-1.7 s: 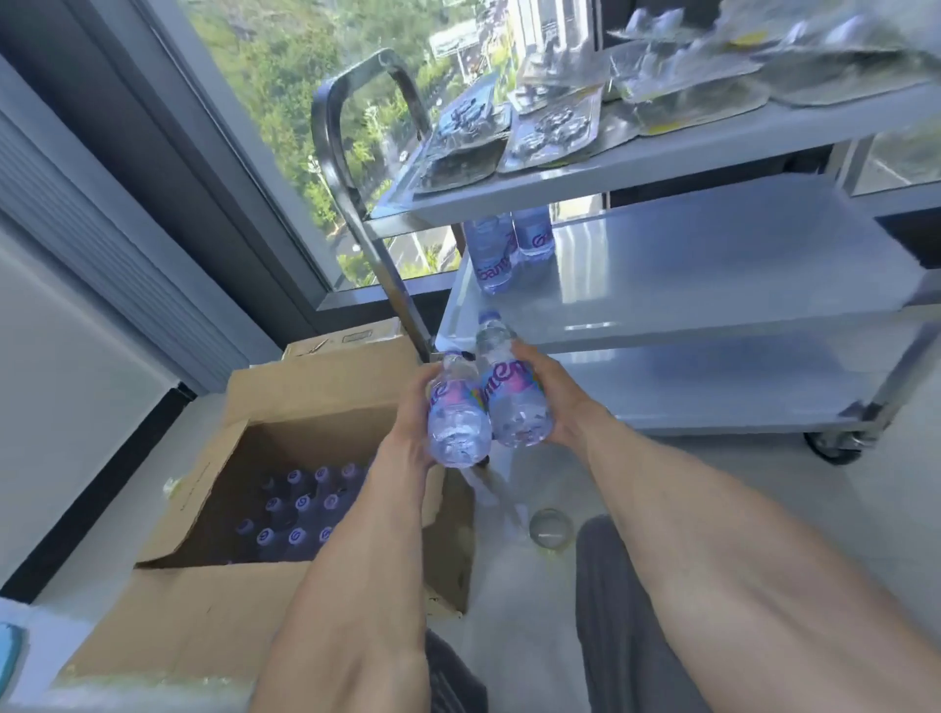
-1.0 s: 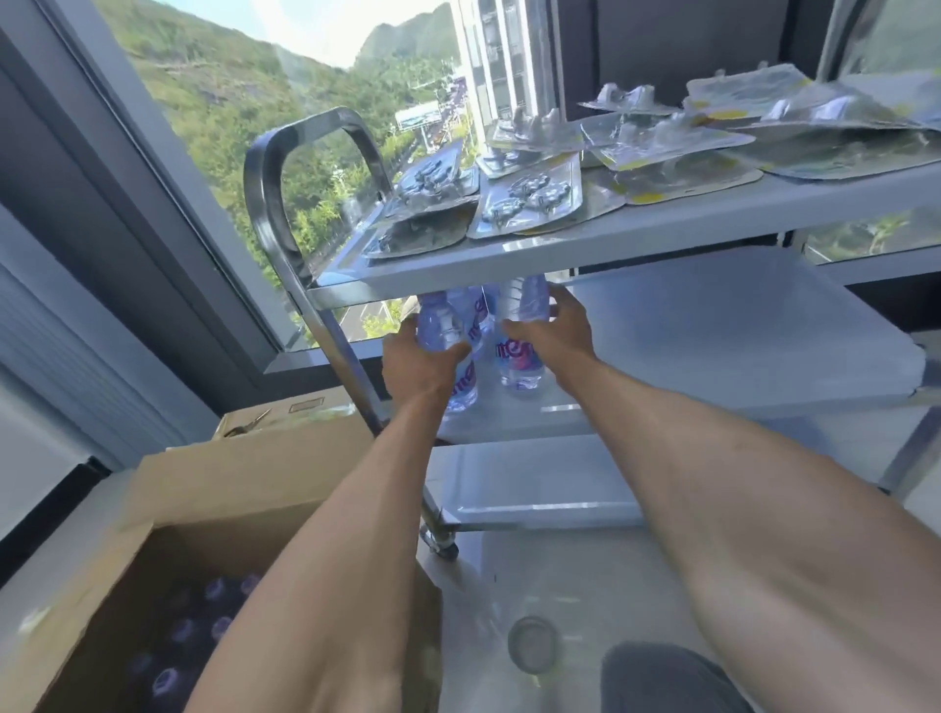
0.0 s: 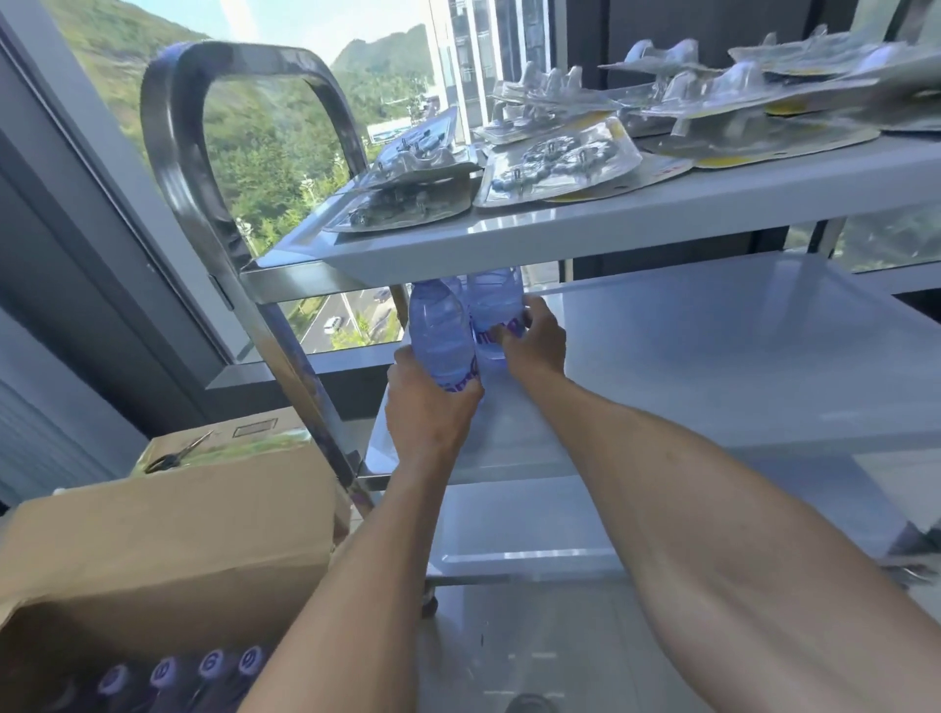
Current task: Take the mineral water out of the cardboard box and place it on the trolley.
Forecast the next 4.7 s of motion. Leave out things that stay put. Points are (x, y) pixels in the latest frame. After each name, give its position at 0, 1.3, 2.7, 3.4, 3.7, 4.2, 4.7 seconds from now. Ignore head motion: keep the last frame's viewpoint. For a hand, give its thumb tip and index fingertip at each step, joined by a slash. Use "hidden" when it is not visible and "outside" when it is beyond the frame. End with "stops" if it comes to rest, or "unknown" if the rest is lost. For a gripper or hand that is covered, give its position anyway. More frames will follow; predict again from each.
Ganten water bottle: (497, 306) (498, 321) stops
Ganten water bottle: hidden hidden hidden outside outside (204, 550) (528, 433)
left hand: (477, 373)/(424, 355) (446, 340)/(424, 337) outside outside (140, 687)/(125, 708) (131, 384)/(131, 421) (519, 378)/(508, 455)
right hand: (494, 329)/(509, 310) (478, 362)/(517, 333) (175, 691)/(186, 665) (244, 647)/(250, 629) (251, 623)/(247, 613) (174, 533)/(224, 455) (536, 337)/(516, 380)

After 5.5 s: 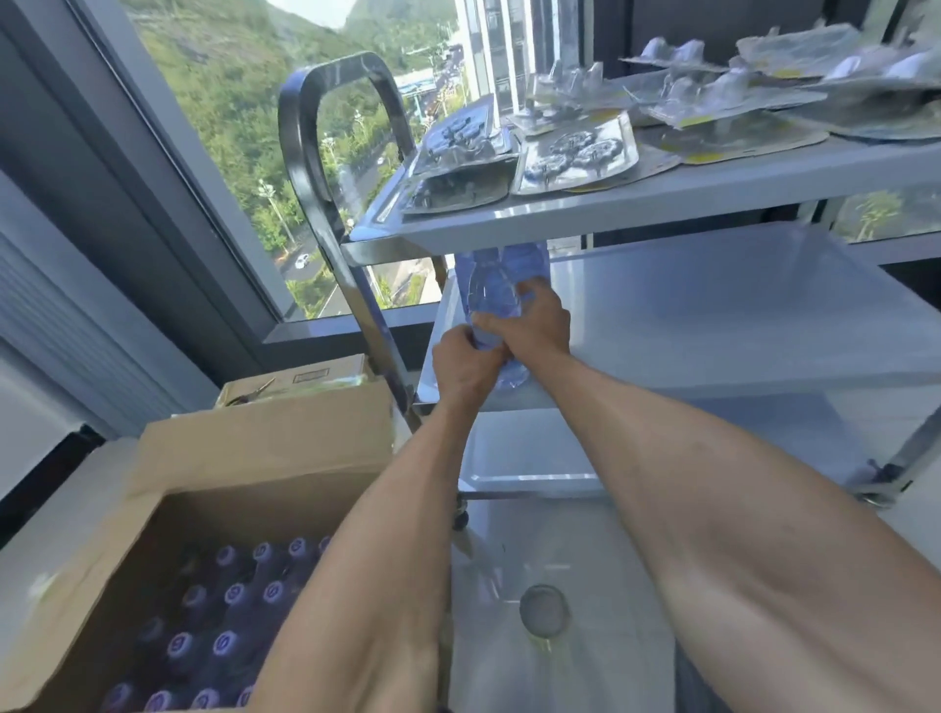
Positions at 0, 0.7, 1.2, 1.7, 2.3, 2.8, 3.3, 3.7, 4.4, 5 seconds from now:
Ganten water bottle: (528, 269) (528, 269) (528, 269) (527, 292) stops
Ganten water bottle: (497, 316) (471, 307) (474, 300) (480, 300) stops
Ganten water bottle: (257, 599) (257, 599) (257, 599) (257, 599) (257, 599) (257, 599) (257, 599) (257, 599) (223, 604) outside
left hand: (504, 352)/(492, 352) (484, 327)/(462, 318) (484, 323)/(461, 310) (485, 323)/(461, 307) (472, 337)/(437, 321) (372, 469)/(371, 468) (206, 560)/(224, 554) (237, 546)/(249, 536) (273, 590)/(264, 566) (205, 443)/(241, 438)
right hand: (474, 309)/(506, 294) (570, 349)/(583, 334) (562, 331)/(570, 321) (520, 323)/(546, 309) (537, 343)/(558, 320) (472, 417)/(471, 398) (296, 549)/(303, 538) (321, 560)/(324, 541) (294, 539)/(304, 522) (153, 323)/(174, 333)

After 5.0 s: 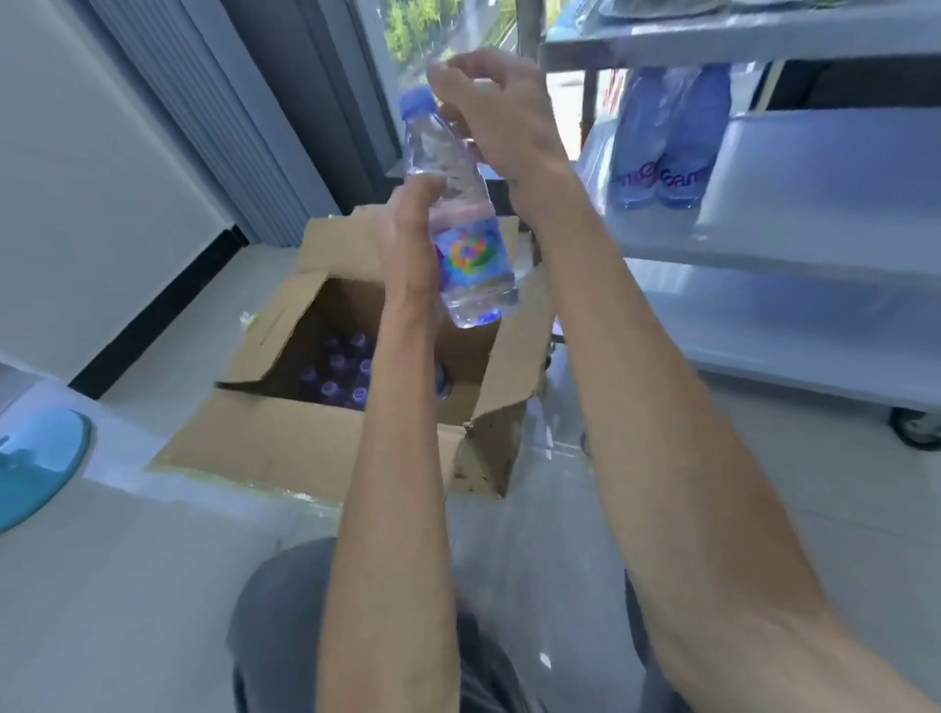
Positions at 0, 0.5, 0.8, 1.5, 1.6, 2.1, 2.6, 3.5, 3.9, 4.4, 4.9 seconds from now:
Ganten water bottle: (457, 213) (781, 440) (756, 379) (747, 384) (744, 393) (707, 329) (700, 223) (640, 159) (662, 162) (640, 158) (642, 157)
left hand: (446, 186)/(456, 198) (711, 398)/(744, 421) (728, 460)/(726, 431) (633, 412)/(679, 443) (633, 424)/(683, 447) (720, 412)/(645, 369) (644, 292)/(645, 266) (655, 212)/(612, 185) (622, 223)/(625, 198) (623, 225)/(615, 193) (635, 218)/(615, 192)
right hand: (438, 71)/(442, 87) (844, 268)/(833, 254) (791, 196)/(731, 223) (827, 296)/(796, 293) (837, 302)/(787, 293) (717, 251)/(727, 244) (746, 152)/(742, 143) (624, 137)/(643, 128) (655, 137)/(684, 113) (644, 152)/(668, 126) (657, 157)/(670, 137)

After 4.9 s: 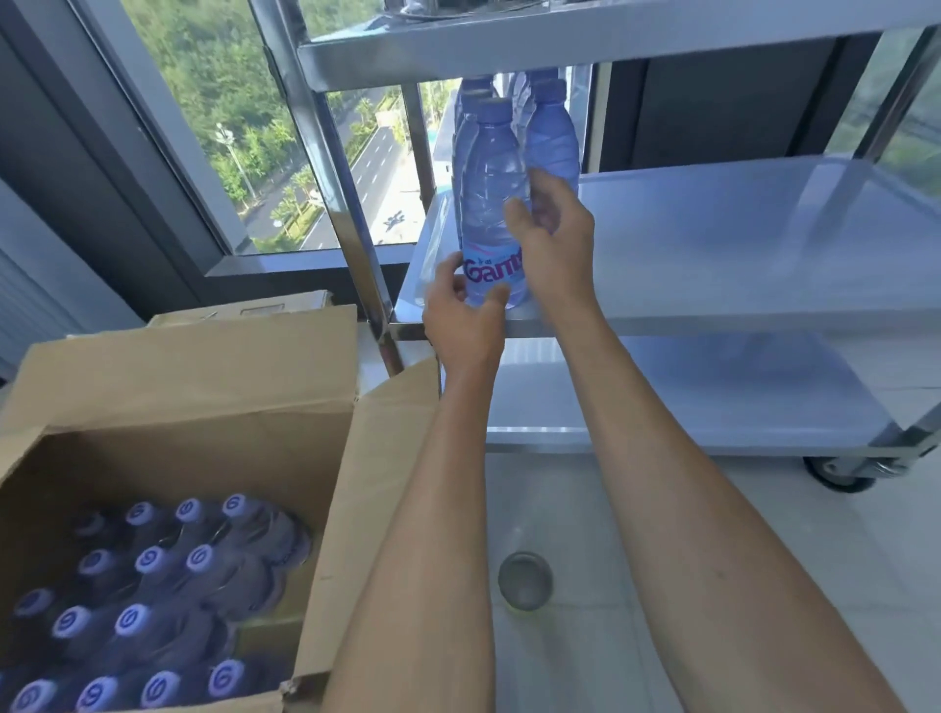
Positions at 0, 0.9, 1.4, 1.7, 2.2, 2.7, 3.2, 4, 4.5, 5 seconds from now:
Ganten water bottle: hidden hidden (202, 663) (202, 663) (176, 634) (185, 566) (139, 488) (453, 429) (611, 330) (644, 191)
left hand: (503, 287)/(470, 257) (381, 165)/(384, 141) (6, 315)/(4, 325) (21, 491)/outside (91, 516)/(88, 507) (107, 543)/(124, 534) (137, 531)/(164, 535) (408, 480)/(461, 476) (587, 393)/(581, 398) (639, 284)/(610, 280)
right hand: (512, 204)/(522, 180) (524, 214)/(515, 171) (214, 410)/(201, 418) (198, 619)/(218, 606) (207, 683)/(225, 648) (240, 527)/(251, 533) (183, 393)/(201, 411) (456, 324)/(442, 355) (592, 197)/(598, 221) (657, 99)/(666, 108)

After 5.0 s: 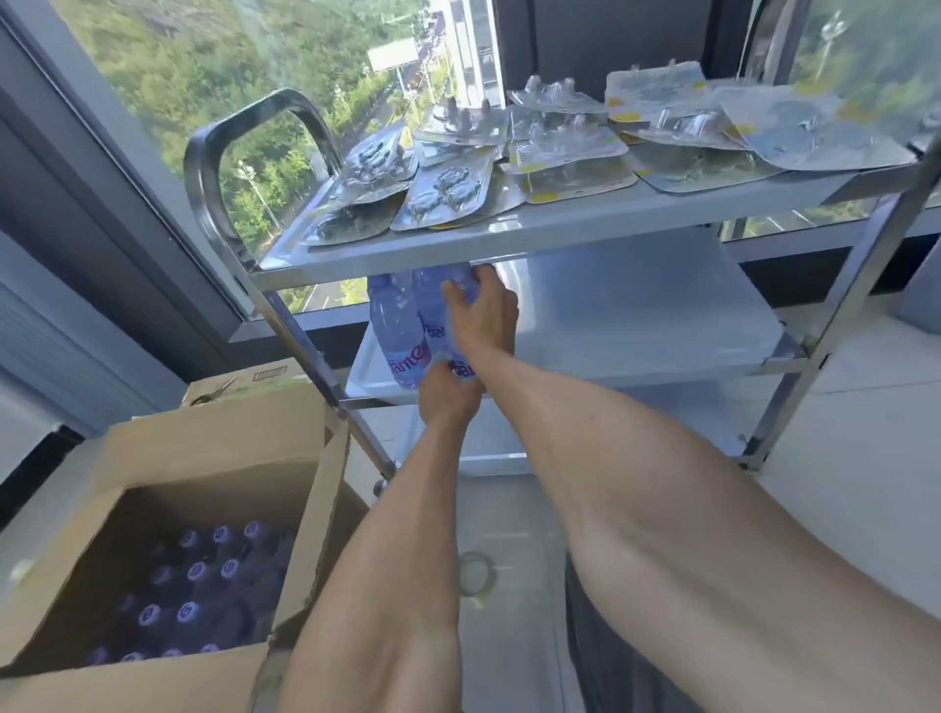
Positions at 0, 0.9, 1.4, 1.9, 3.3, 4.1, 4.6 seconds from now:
Ganten water bottle: (398, 329) (389, 326) (390, 331) (393, 330) (375, 316) (375, 324) (388, 323)
Ganten water bottle: (460, 326) (439, 316) (440, 325) (434, 323) (417, 325) (427, 321) (436, 319)
left hand: (474, 377)/(463, 371) (403, 346)/(374, 333) (331, 324)/(336, 328) (346, 283)/(385, 288) (390, 320)/(348, 279) (396, 350)/(359, 317) (410, 343)/(363, 317)
right hand: (450, 283)/(465, 279) (428, 362)/(449, 344) (478, 301)/(475, 311) (455, 292)/(443, 309) (475, 312)/(491, 295) (417, 351)/(445, 317) (483, 331)/(486, 328)

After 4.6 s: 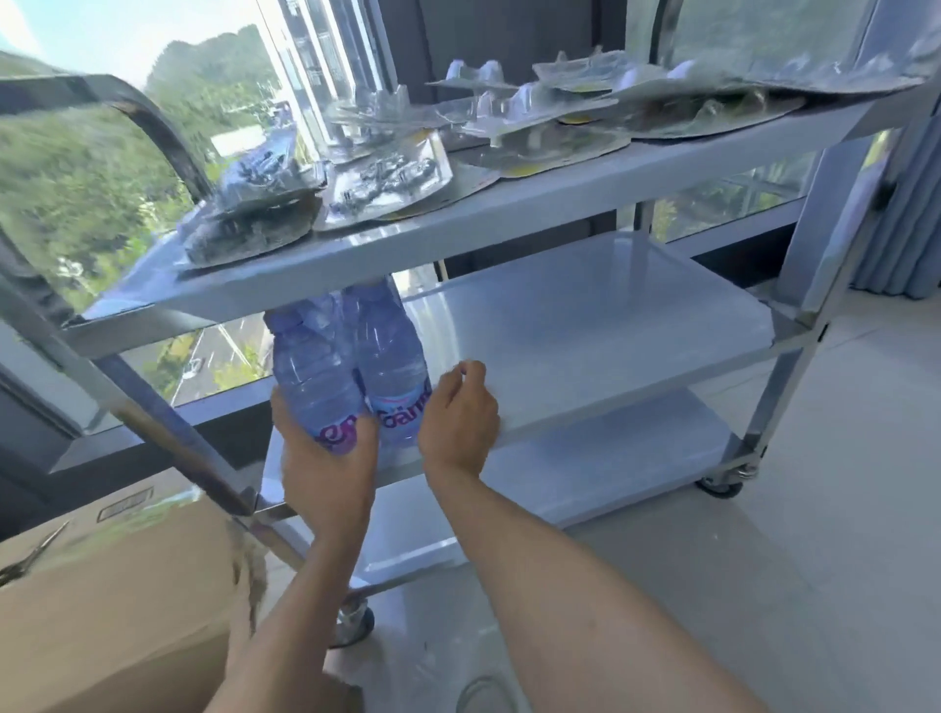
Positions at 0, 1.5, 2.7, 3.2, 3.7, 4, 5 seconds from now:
Ganten water bottle: hidden hidden hidden outside outside outside (452, 446)
left hand: (361, 407)/(280, 383) outside outside outside outside outside (416, 495)/(472, 490)
right hand: (457, 371)/(457, 366) outside outside outside outside (120, 623)/(153, 643) (414, 343)/(442, 378)

